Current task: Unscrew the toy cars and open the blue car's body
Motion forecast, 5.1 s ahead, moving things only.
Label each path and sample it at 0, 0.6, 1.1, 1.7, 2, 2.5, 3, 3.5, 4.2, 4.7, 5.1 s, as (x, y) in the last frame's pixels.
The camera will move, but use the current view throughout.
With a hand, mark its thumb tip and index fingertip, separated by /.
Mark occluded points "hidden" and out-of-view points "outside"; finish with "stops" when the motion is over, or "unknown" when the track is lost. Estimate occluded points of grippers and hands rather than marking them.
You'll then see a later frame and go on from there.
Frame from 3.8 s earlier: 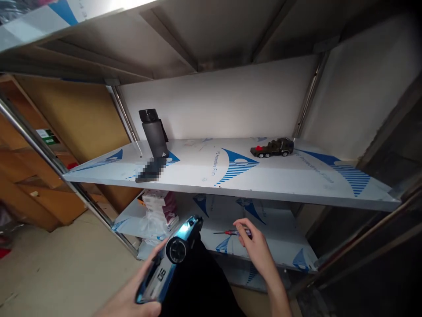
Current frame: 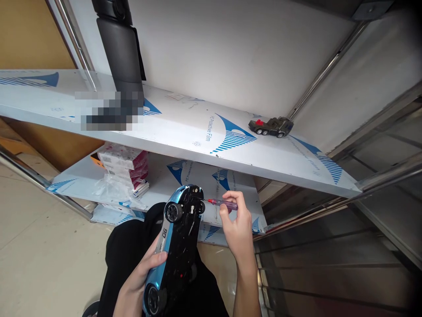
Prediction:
left hand: (168, 251)/(172, 223) (166, 247)/(172, 222) (169, 246)/(171, 220) (168, 246)/(173, 221) (166, 247)/(171, 222) (164, 245)/(171, 222) (164, 247)/(168, 220) (164, 249)/(166, 221) (161, 249)/(165, 225) (159, 250)/(167, 221) (158, 253)/(166, 224)

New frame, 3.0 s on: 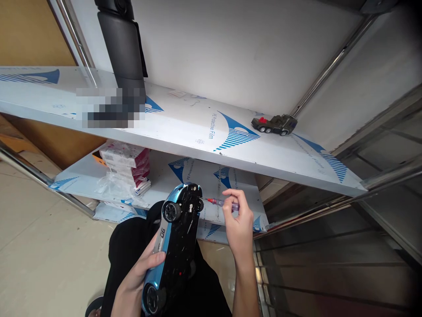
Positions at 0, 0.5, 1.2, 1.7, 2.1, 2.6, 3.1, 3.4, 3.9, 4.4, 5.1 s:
left hand: (168, 244)/(171, 217) (168, 247)/(169, 219) (165, 247)/(167, 223) (163, 247)/(170, 219) (162, 250)/(169, 221) (159, 247)/(167, 221) (157, 249)/(167, 222) stops
right hand: (227, 199)/(223, 198) (225, 199)/(221, 198) (225, 199)/(221, 199) (225, 197)/(218, 200) (219, 200)/(218, 198) (218, 201)/(213, 200) (222, 199)/(216, 200) stops

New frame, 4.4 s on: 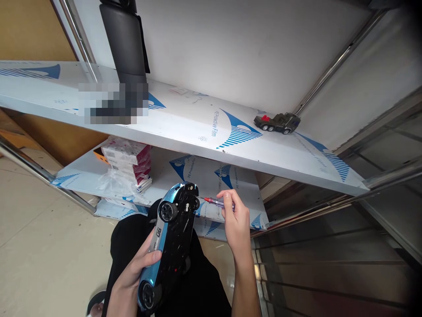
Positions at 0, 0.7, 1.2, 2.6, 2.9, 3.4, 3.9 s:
right hand: (224, 197)/(218, 199) (223, 197)/(220, 197) (222, 198)/(217, 198) (220, 199)/(214, 199) (222, 197)/(215, 198) (222, 198)/(216, 198) (216, 201)/(214, 203)

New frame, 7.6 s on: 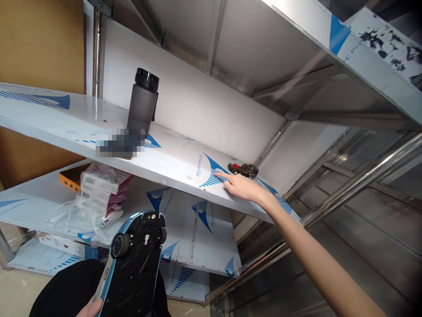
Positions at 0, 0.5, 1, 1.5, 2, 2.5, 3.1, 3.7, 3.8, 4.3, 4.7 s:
blue toy car: hidden hidden (138, 276) (144, 274) (140, 274) (138, 273) (138, 268) (142, 268) (140, 268) (138, 270) (142, 268)
red and purple screwdriver: hidden (236, 179) (209, 256) (168, 258) (163, 262) (164, 260) (164, 254) (168, 256) (167, 255) stops
right hand: (224, 182)/(215, 176) (233, 179)/(235, 176) (212, 256)/(214, 260) (170, 258)/(171, 260) (166, 262)/(166, 263) (167, 260)/(168, 261) (172, 248)/(172, 246) (178, 247)/(174, 247) (175, 251)/(173, 247) (175, 253)/(171, 245) (176, 242)/(170, 248)

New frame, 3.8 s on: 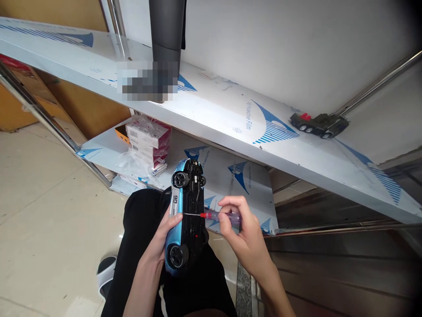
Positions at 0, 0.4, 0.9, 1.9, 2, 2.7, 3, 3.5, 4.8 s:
right hand: (221, 214)/(218, 209) (221, 217)/(217, 208) (223, 207)/(215, 210) (227, 210)/(218, 210) (228, 211)/(219, 213) (227, 215)/(220, 213) (226, 215)/(220, 214) (225, 220)/(219, 219) (227, 214)/(220, 221)

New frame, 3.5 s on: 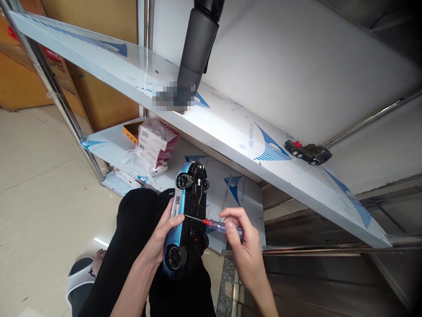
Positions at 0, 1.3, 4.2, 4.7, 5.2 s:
red and purple screwdriver: (214, 224) (214, 221) (278, 140) (263, 201) (245, 272)
right hand: (225, 221)/(219, 220) (227, 216)/(220, 223) (277, 142)/(268, 135) unknown

